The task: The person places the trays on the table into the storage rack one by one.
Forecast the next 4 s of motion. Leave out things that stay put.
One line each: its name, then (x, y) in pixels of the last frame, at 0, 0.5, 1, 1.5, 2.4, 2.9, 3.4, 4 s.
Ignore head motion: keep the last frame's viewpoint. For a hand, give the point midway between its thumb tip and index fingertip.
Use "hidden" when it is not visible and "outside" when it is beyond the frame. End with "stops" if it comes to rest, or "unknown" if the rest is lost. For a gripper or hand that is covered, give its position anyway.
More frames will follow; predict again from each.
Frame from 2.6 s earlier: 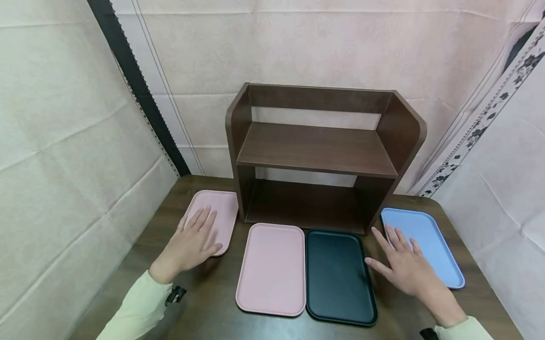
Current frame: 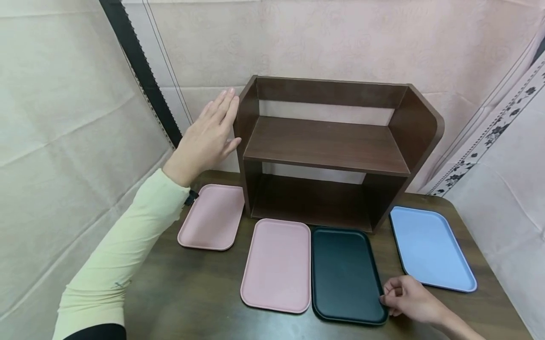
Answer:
dark green tray: (347, 275) (352, 278) (352, 272) (351, 257) (326, 177) (306, 150) (288, 140) (283, 134)
right hand: (382, 301) (390, 300) (399, 294) (401, 278) (376, 201) (342, 165) (320, 154) (312, 149)

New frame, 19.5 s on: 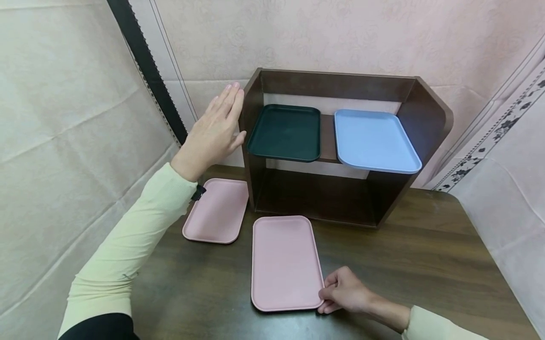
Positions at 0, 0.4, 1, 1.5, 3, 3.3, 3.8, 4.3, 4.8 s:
pink tray: (286, 263) (295, 254) (296, 235) (291, 214) (284, 195) stops
right hand: (317, 298) (325, 290) (323, 269) (314, 244) (302, 218) (302, 217) (302, 217) (303, 217) (310, 222)

